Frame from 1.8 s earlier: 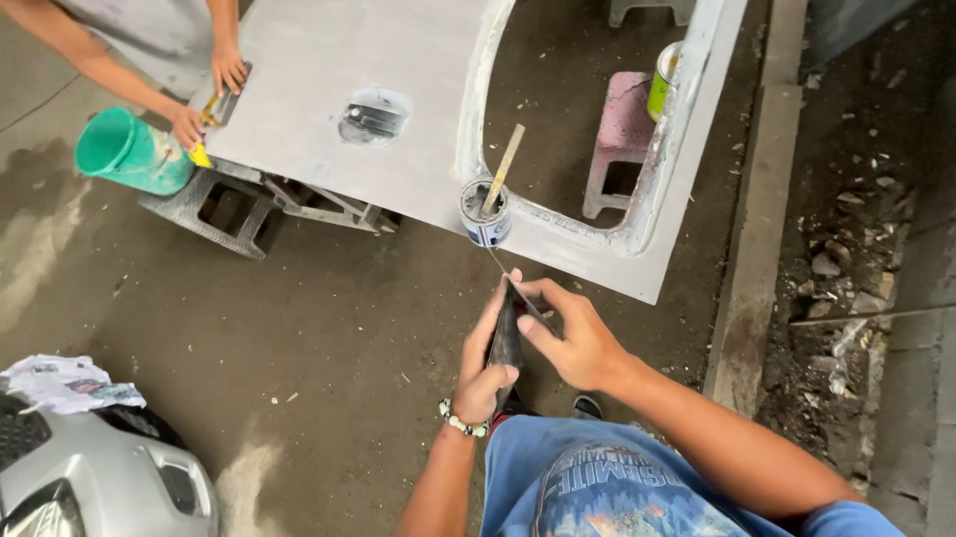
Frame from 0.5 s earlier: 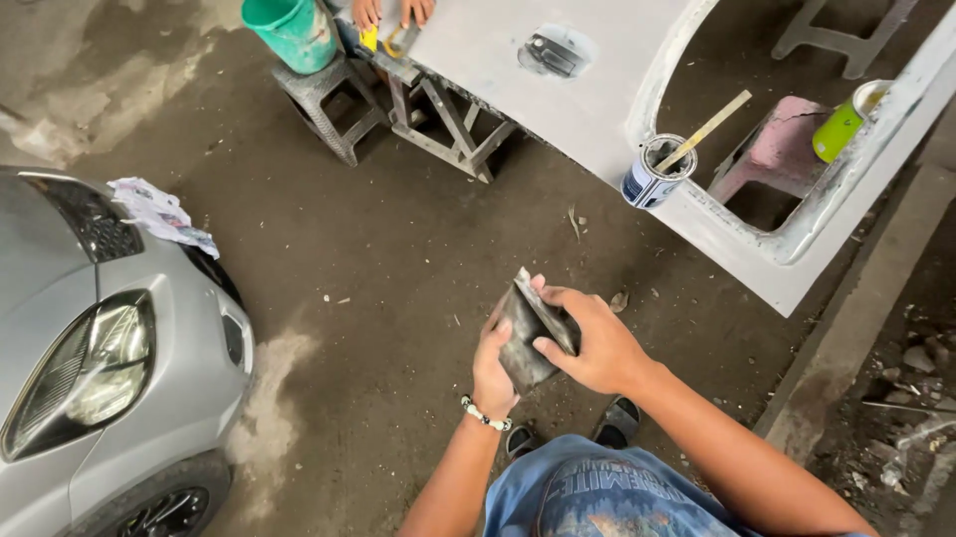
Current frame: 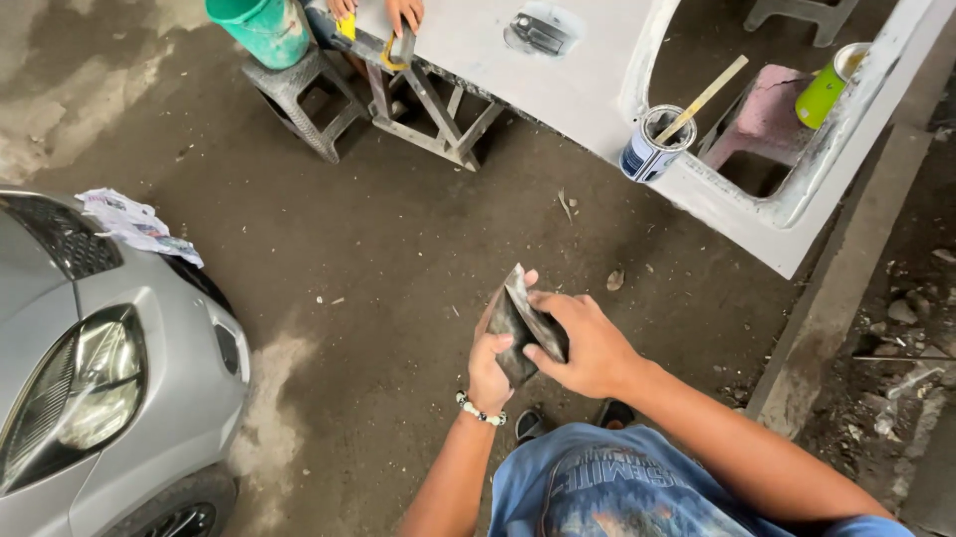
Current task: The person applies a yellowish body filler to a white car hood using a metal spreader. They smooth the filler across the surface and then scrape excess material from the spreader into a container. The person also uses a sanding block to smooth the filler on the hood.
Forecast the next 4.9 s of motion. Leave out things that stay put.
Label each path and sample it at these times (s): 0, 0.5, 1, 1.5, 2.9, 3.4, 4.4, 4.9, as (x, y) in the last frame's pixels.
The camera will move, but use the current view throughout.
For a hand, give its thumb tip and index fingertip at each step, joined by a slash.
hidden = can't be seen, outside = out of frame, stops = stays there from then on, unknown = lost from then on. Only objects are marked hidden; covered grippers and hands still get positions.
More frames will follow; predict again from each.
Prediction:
large metal spreader: (508, 336) (489, 324) (490, 316) (561, 290) (598, 257) (610, 252) (608, 285) (604, 289)
metal spreader with dark grip: (538, 318) (523, 315) (520, 313) (603, 260) (638, 270) (634, 266) (630, 245) (618, 256)
left hand: (500, 337)/(518, 276) (483, 327)/(508, 268) (487, 320)/(505, 258) (536, 290)/(540, 246) (599, 279)/(593, 211) (621, 287)/(610, 213) (610, 299)/(604, 230) (615, 304)/(598, 227)
right hand: (531, 355)/(534, 304) (520, 348)/(521, 299) (523, 342)/(522, 290) (608, 262)/(585, 248) (658, 299)/(619, 256) (646, 292)/(627, 257) (640, 266)/(627, 226) (639, 275)/(622, 235)

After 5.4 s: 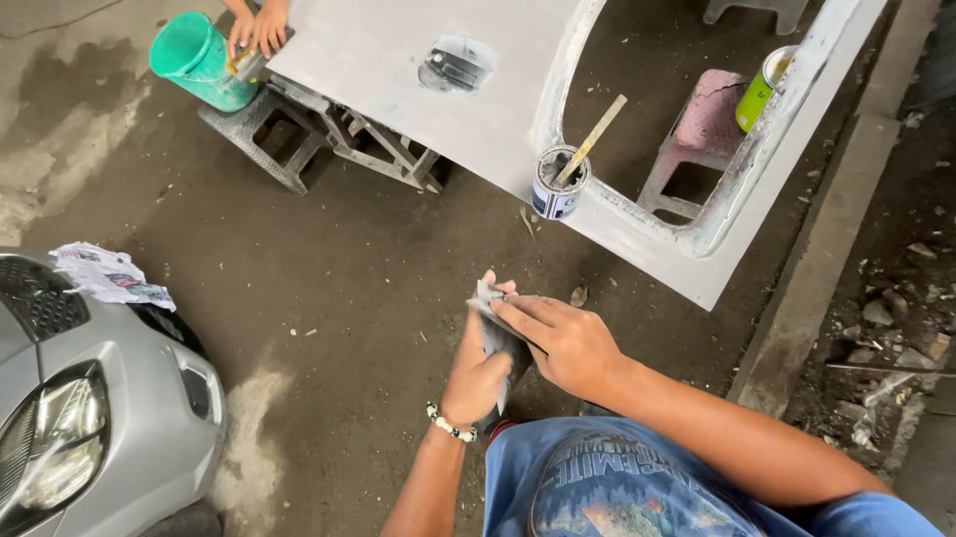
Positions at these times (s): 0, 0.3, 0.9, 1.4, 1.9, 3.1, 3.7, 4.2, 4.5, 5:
large metal spreader: (499, 340) (498, 335) (509, 373) (518, 364) (519, 366) (477, 367) (452, 380) stops
metal spreader with dark grip: (499, 315) (497, 305) (516, 324) (505, 313) (515, 318) (466, 307) (448, 335) (446, 321) (445, 319) (453, 326)
left hand: (503, 357)/(491, 274) (503, 351)/(485, 275) (509, 323)/(518, 297) (510, 306)/(517, 289) (513, 315)/(521, 295) (479, 304)/(485, 282) (459, 324)/(477, 301) (461, 324)/(475, 298) (463, 318)/(478, 295) (463, 321)/(483, 302)
right hand: (528, 336)/(495, 302) (522, 330)/(495, 293) (539, 343)/(506, 308) (532, 341)/(508, 297) (540, 338)/(510, 304) (488, 333)/(469, 294) (463, 365)/(443, 316) (463, 355)/(450, 307) (464, 353)/(447, 306) (471, 361)/(457, 315)

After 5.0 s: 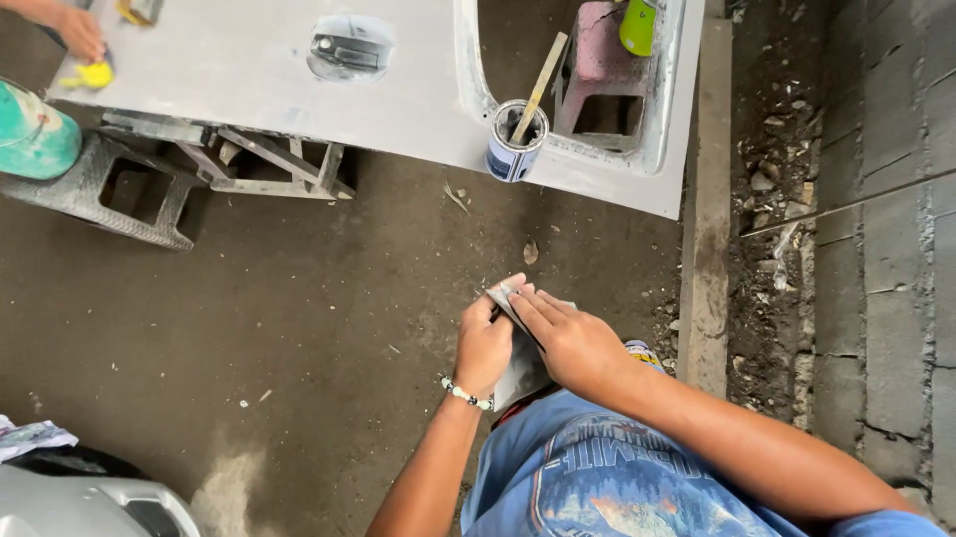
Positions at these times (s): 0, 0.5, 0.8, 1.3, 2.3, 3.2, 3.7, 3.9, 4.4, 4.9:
large metal spreader: (521, 367) (526, 363) (535, 351) (552, 326) (552, 300) (570, 221) (667, 163) (679, 130) (656, 41) (526, 50)
metal spreader with dark grip: (511, 309) (516, 302) (523, 297) (539, 271) (587, 269) (594, 239) (689, 161) (704, 124) (708, 90) (565, 9)
left hand: (513, 302)/(523, 277) (523, 296)/(528, 271) (523, 288)/(529, 264) (542, 262)/(542, 241) (519, 240)/(520, 272) (586, 212)/(560, 189) (667, 146)/(645, 136) (690, 113)/(667, 109) (680, 29)/(646, 19) (501, 33)/(513, 34)
right hand: (540, 337)/(514, 295) (549, 330)/(520, 285) (552, 324)/(521, 283) (572, 299)/(541, 258) (586, 276)/(575, 277) (588, 257)/(578, 228) (679, 188)/(666, 161) (710, 156)/(693, 123) (701, 96)/(678, 53) (586, 18)/outside

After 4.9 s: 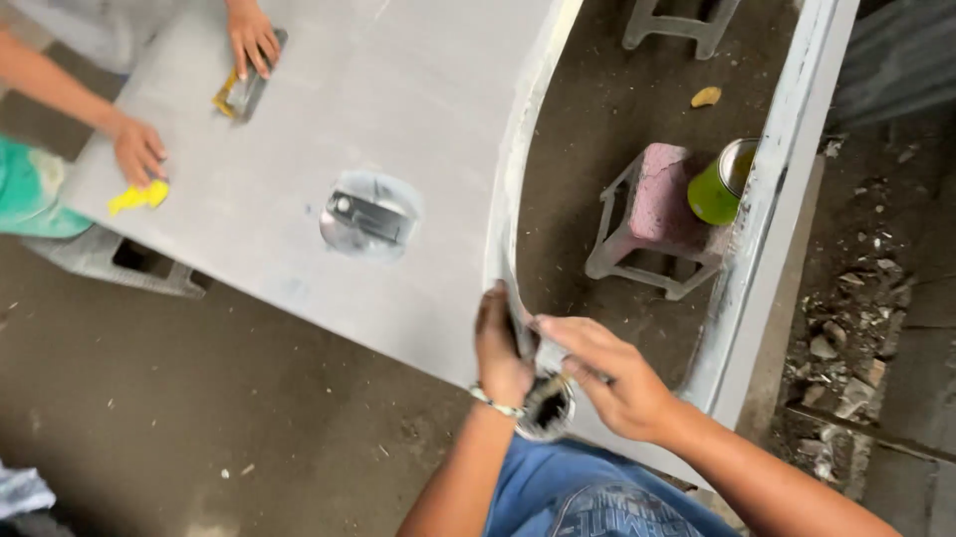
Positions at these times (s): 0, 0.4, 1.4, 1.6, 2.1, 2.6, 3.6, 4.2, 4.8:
large metal spreader: (514, 316) (480, 276) (480, 213) (482, 213) (480, 216) (467, 219) (714, 360) (656, 424) (659, 452)
metal spreader with dark grip: (550, 343) (514, 210) (511, 135) (509, 140) (519, 113) (516, 245) (737, 368) (671, 440) (702, 472)
left hand: (488, 291)/(504, 289) (474, 245)/(491, 260) (459, 187)/(477, 196) (458, 188)/(473, 195) (457, 192)/(472, 197) (446, 201)/(465, 204) (712, 366)/(682, 317) (647, 433)/(645, 384) (639, 400)/(640, 394)
right hand: (576, 356)/(553, 315) (527, 231)/(512, 193) (523, 159)/(517, 122) (523, 157)/(516, 120) (527, 134)/(524, 99) (517, 271)/(493, 246) (705, 393)/(708, 343) (645, 470)/(648, 418) (708, 500)/(699, 477)

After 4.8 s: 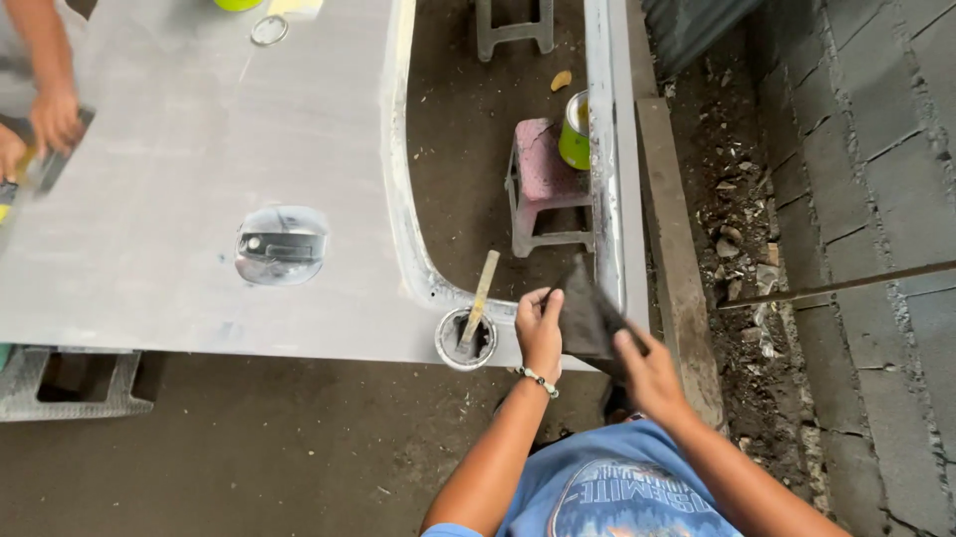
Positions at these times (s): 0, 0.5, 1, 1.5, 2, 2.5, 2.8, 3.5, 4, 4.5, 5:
large metal spreader: (580, 325) (629, 325) (606, 385) (566, 363) (603, 299) (675, 207) (682, 127) (650, 12) outside outside outside
metal spreader with dark grip: (609, 322) (641, 319) (588, 345) (549, 333) (588, 276) (655, 184) (670, 107) (639, 1) outside outside outside
blue and white putty can with stir stick: (466, 339) (466, 339) (466, 339) (446, 367) (510, 321) (576, 199) (607, 111) (602, 3) outside outside outside
left hand: (553, 294)/(555, 293) (625, 324)/(622, 323) (537, 366)/(501, 379) (490, 355)/(420, 374) (546, 306)/(490, 319) (620, 184)/(566, 184) (649, 93)/(601, 86) outside outside outside outside
right hand: (618, 338)/(611, 329) (653, 332)/(635, 314) (607, 357)/(610, 364) (564, 335)/(562, 340) (608, 276)/(607, 280) (671, 181)/(664, 189) (685, 103)/(675, 112) outside/(640, 6) outside outside outside

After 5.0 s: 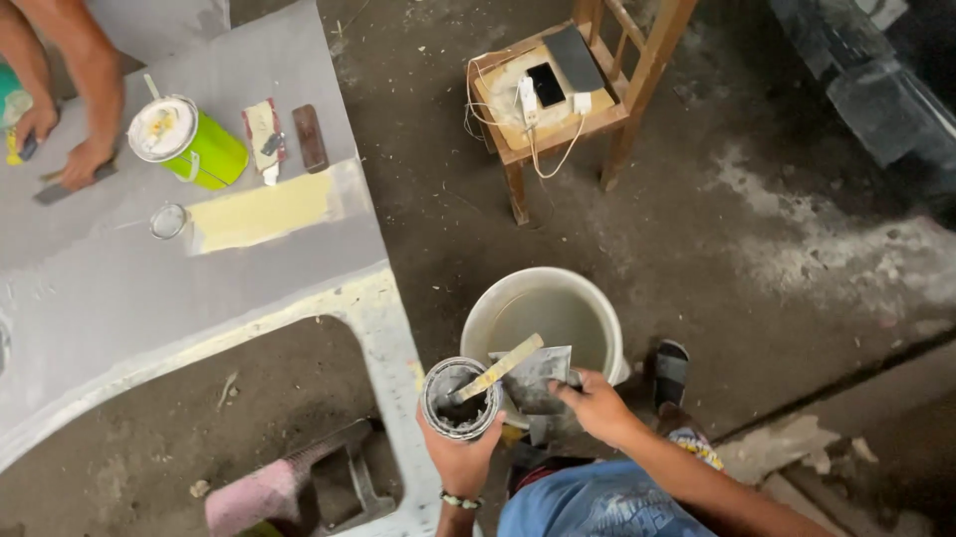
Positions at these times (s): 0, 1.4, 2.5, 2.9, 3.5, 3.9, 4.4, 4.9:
large metal spreader: (544, 418) (655, 144) hidden hidden hidden hidden hidden hidden
metal spreader with dark grip: (535, 376) (639, 118) hidden hidden (559, 67) (548, 68) (532, 59) hidden
blue and white putty can with stir stick: (460, 398) (609, 85) outside (498, 2) (502, 31) (492, 35) stops
left hand: (500, 414)/(434, 385) (639, 119)/(587, 102) (531, 15)/(498, 4) (522, 36)/(489, 25) (523, 61)/(491, 59) (526, 76)/(509, 79) (475, 84)/(468, 91) (335, 136)/(320, 143)
right hand: (553, 384)/(547, 379) (643, 129)/(633, 126) (549, 33)/(552, 32) (540, 50)/(546, 51) (564, 79)/(567, 84) (558, 67)/(559, 72) (532, 82)/(532, 88) (396, 132)/(395, 138)

